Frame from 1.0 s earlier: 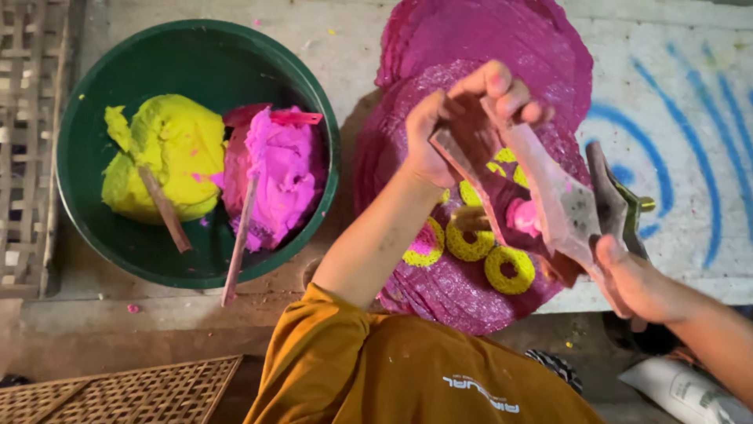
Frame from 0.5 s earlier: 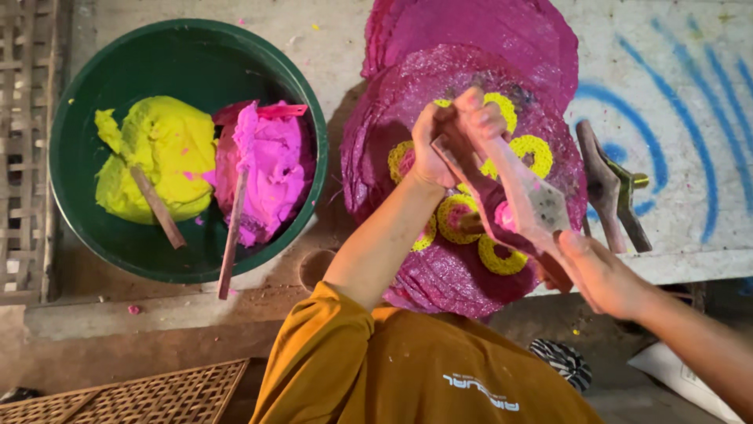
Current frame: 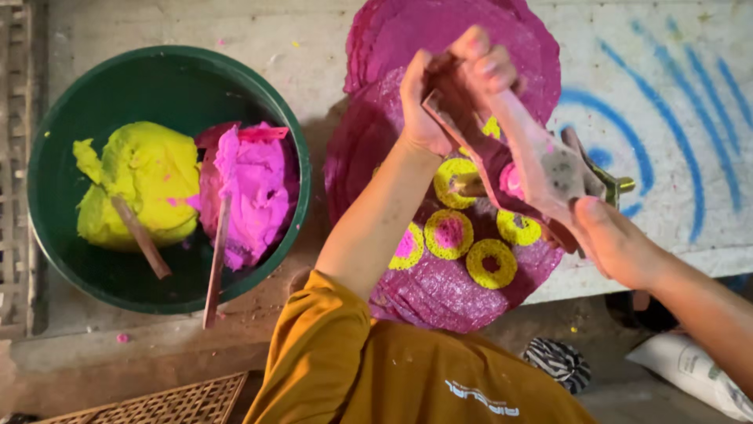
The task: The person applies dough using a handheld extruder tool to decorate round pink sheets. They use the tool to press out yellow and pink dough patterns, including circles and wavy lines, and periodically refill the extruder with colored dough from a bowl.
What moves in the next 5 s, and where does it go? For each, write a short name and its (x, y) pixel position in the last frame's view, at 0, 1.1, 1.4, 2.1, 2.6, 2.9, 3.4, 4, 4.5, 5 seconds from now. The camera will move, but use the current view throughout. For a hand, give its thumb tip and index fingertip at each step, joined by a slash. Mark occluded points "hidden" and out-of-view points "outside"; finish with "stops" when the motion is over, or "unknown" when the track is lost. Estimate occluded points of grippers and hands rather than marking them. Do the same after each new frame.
wooden hand extruder with brass nozzle and pink dough: (539, 175) (474, 129) (515, 162) (468, 130) (512, 120) (508, 124) (504, 129) (538, 159) (555, 189) (551, 194)
left hand: (420, 58)/(464, 65) (446, 195)/(462, 181) (405, 201)/(479, 94) (371, 21)/(397, 29) (434, 2)/outside (437, 8)/(452, 24) outside/(470, 21) (485, 58)/(502, 77) (503, 97)/(521, 115) (496, 113)/(513, 130)
right hand: (595, 206)/(549, 202) (535, 272)/(517, 228) (589, 213)/(527, 190) (505, 152)/(489, 177) (553, 145)/(524, 160) (544, 144)/(538, 180) (548, 146)/(532, 171) (596, 183)/(575, 204) (624, 218)/(601, 261) (611, 227)/(600, 258)

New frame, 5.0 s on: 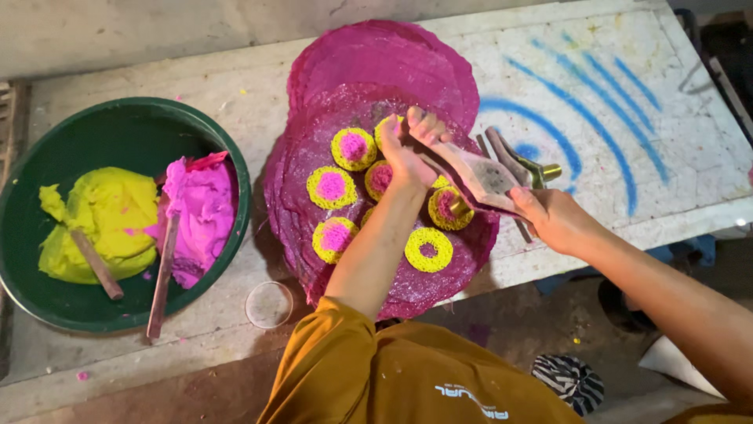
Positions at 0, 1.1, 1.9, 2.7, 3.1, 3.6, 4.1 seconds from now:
wooden hand extruder with brass nozzle and pink dough: (480, 185) (439, 212) (534, 219) (512, 215) (511, 242) stops
round pink sheet with yellow and pink dough circles: (392, 200) (392, 200) (392, 200) (392, 200) (409, 203) (430, 213) (463, 200)
left hand: (393, 113)/(410, 124) (324, 126)/(366, 151) (291, 230)/(288, 221) (309, 217)/(303, 195) (322, 205)/(323, 195) (338, 206)/(338, 191) (354, 210)/(341, 203)
right hand: (514, 190)/(524, 226) (478, 220)/(472, 240) (530, 252)/(536, 263) (480, 173)/(484, 161) (479, 176)/(485, 157) (494, 180)/(495, 176) (517, 139)/(518, 139)

